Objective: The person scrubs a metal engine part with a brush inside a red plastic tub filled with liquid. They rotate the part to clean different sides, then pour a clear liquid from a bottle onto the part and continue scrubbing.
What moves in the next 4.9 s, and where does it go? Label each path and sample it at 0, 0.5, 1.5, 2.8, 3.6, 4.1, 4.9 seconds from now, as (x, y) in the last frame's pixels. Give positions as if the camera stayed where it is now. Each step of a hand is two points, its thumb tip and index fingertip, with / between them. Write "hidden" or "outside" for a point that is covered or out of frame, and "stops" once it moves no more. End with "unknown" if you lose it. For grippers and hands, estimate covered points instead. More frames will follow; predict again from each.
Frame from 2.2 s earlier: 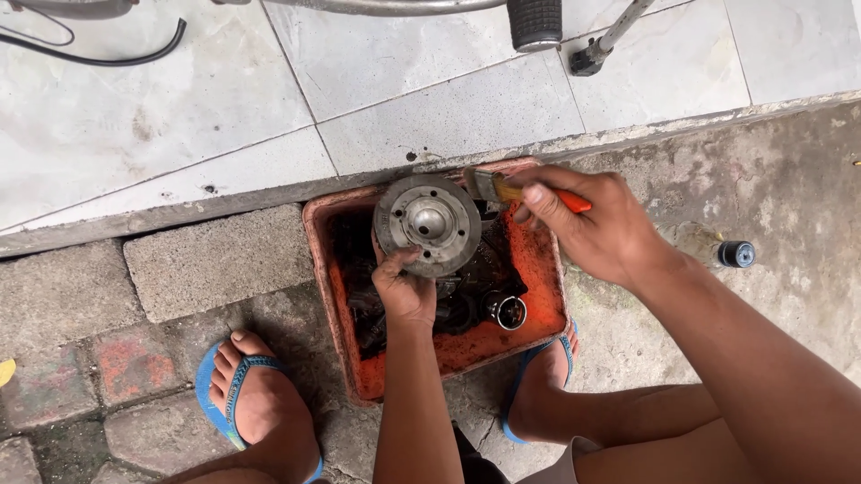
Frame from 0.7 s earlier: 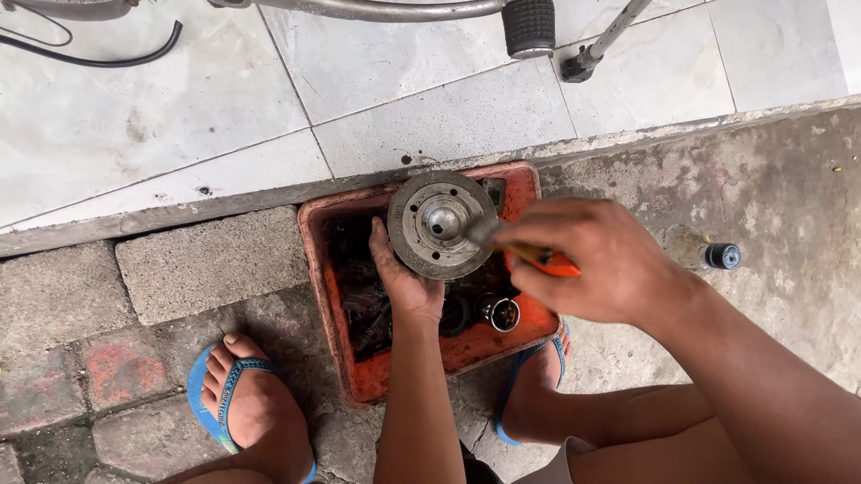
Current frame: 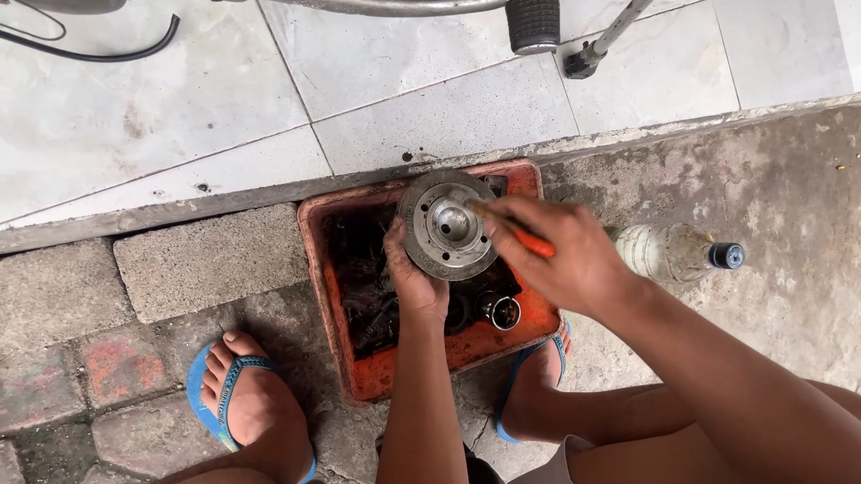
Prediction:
round finned metal cylinder head: (449, 225) (458, 228) (450, 224) (452, 228) (447, 227) (440, 234) (485, 245)
orange-handled paintbrush: (509, 227) (488, 250) (501, 224) (492, 233) (509, 227) (548, 282) (504, 314)
left hand: (398, 222)/(412, 214) (409, 220)/(423, 214) (401, 222)/(409, 214) (400, 215)/(415, 214) (398, 220)/(407, 217) (405, 236)/(406, 227) (463, 241)/(455, 230)
right hand: (495, 229)/(483, 228) (479, 255)/(459, 235) (487, 231)/(480, 211) (484, 245)/(465, 230) (498, 229)/(488, 228) (520, 285)/(524, 270) (439, 356)/(473, 307)

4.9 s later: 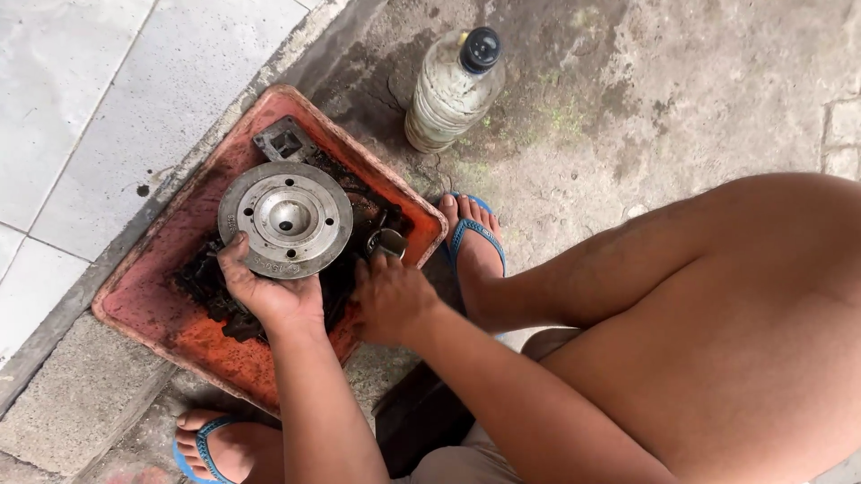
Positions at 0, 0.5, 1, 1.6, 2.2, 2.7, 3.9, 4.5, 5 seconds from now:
round finned metal cylinder head: (285, 219) (262, 238) (255, 241) (252, 235) (260, 231) (284, 233) (279, 216) (281, 224) (257, 220)
orange-handled paintbrush: (377, 258) (350, 292) stops
clear plastic bottle with dark cap: (452, 89) (452, 89) (441, 86) (234, 185) (275, 224) (245, 235) (225, 273) (212, 252) (292, 229)
left hand: (244, 240)/(243, 229) (223, 259)/(221, 249) (210, 269)/(212, 243) (191, 257)/(203, 219) (194, 259)/(224, 222) (245, 251)/(252, 227) (268, 255)/(242, 221) (239, 247)/(243, 218) (265, 253)/(240, 231)
right hand: (352, 333)/(361, 262) (386, 171)/(479, 117) (403, 130)/(465, 83) (381, 197)/(298, 109) (392, 224)/(344, 144) (371, 232)/(288, 140) (375, 259)/(266, 174) (353, 238)/(255, 161) (411, 207)/(315, 139)

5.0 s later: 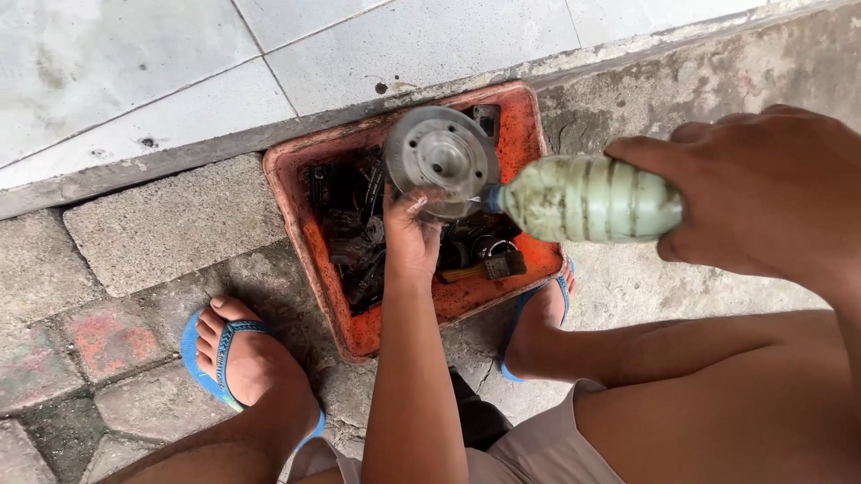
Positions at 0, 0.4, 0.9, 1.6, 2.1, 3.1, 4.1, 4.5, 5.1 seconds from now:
round finned metal cylinder head: (440, 163) (432, 170) (463, 166) (424, 172) (420, 178) (435, 173) (470, 183) (450, 177) (419, 168)
clear plastic bottle with dark cap: (589, 199) (598, 198) (633, 182) (603, 190) (583, 194) (607, 170) (627, 158) (605, 186) (653, 186)
left hand: (435, 193)/(409, 161) (418, 196)/(373, 159) (468, 222)/(454, 120) (454, 220)/(475, 153) (460, 218)/(475, 153) (460, 215)/(469, 141) (445, 165)/(430, 135) (416, 167)/(399, 147) (383, 164)/(373, 140)
right hand: (675, 237)/(616, 145) (670, 246)/(622, 143) (702, 238)/(649, 120) (671, 233)/(625, 130) (649, 242)/(605, 138) (676, 212)/(629, 109) (695, 210)/(660, 105) (674, 228)/(627, 129) (619, 248)/(647, 165)

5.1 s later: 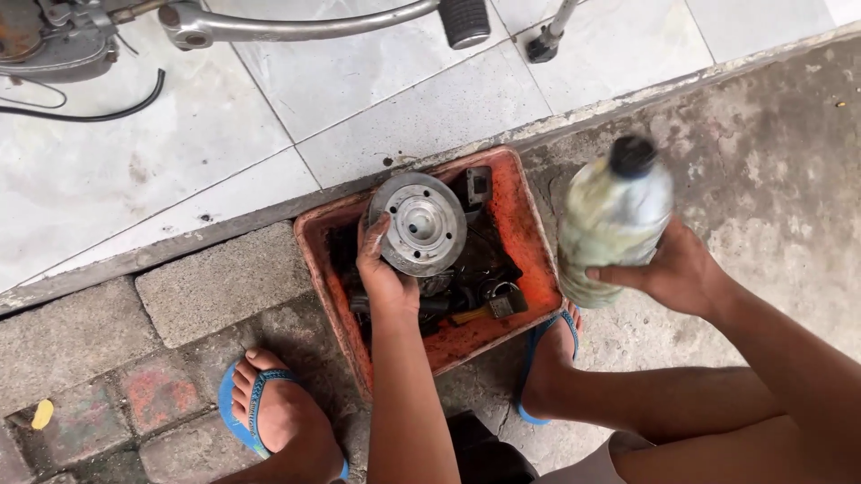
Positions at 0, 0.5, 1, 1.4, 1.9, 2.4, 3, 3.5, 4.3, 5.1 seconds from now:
round finned metal cylinder head: (417, 223) (405, 229) (418, 226) (424, 229) (414, 232) (414, 232) (445, 238) (449, 240) (445, 234) (430, 232)
orange-handled paintbrush: (487, 309) (487, 309) (487, 309) (487, 309) (486, 301) (519, 276) (487, 269) (471, 251) (475, 288) (518, 253)
clear plastic bottle with dark cap: (612, 222) (659, 187) (634, 210) stops
left hand: (385, 221)/(378, 203) (376, 229)/(370, 216) (388, 219)/(385, 206) (394, 224)/(388, 215) (382, 228)/(379, 216) (383, 229)/(378, 214) (417, 229)/(404, 200) (405, 228)/(412, 207) (382, 227)/(401, 211) (405, 245)/(390, 214)
right hand: (596, 279)/(613, 206) (594, 211)/(659, 189) (575, 212)/(631, 220) (570, 227)/(631, 226) (445, 319)/(445, 318) (508, 291)/(519, 271) (490, 289)/(481, 270) (473, 268)/(457, 253) (500, 315)/(457, 286) (528, 264)/(516, 252)

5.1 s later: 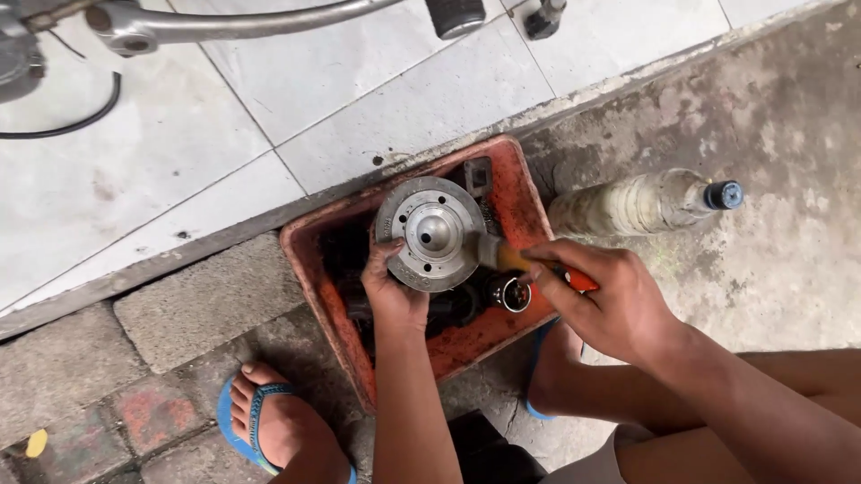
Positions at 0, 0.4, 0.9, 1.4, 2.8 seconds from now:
round finned metal cylinder head: (430, 233) (433, 241) (438, 239) (455, 244) (453, 242)
orange-handled paintbrush: (527, 263) (543, 241) (533, 282) (503, 250) (538, 233)
left hand: (404, 249)/(387, 215) (397, 254)/(395, 226) (405, 242)/(399, 208) (392, 216)/(417, 197) (381, 225)/(410, 207)
right hand: (538, 275)/(525, 262) (544, 254)/(530, 238) (524, 295)/(509, 285) (508, 279)/(488, 261) (537, 244)/(530, 236)

